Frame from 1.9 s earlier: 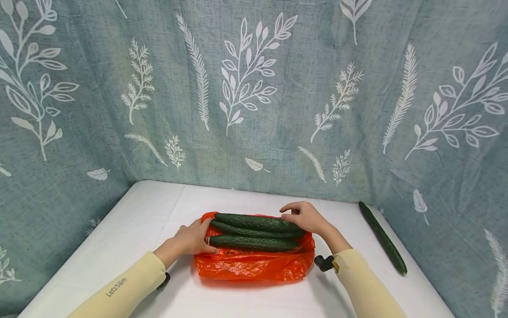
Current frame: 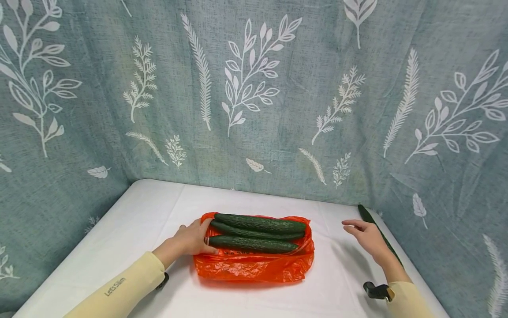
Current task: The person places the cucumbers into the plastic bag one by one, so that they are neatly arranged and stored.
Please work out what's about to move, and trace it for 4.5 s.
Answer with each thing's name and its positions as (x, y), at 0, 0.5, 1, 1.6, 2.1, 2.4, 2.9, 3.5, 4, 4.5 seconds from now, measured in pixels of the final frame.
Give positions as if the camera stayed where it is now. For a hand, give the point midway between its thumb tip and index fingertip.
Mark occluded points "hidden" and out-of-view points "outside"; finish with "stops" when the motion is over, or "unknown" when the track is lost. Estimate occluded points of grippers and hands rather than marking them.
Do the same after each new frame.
right hand: (345, 221) (361, 222) (377, 226) (386, 229) (389, 238) (390, 240) (388, 243) stops

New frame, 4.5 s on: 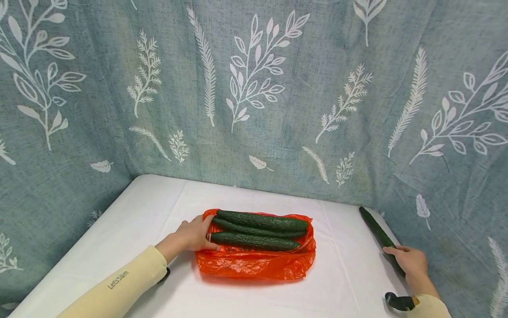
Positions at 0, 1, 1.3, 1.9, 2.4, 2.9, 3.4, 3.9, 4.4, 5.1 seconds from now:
long dark green cucumber: (384, 241) (370, 222) (364, 217) (352, 211) (340, 210) (330, 210) (312, 214) (297, 221) (277, 226) (259, 229)
right hand: (393, 247) (379, 224) (373, 220) (361, 215) (351, 214) (343, 213) (329, 217) (315, 222) (298, 225) (281, 225)

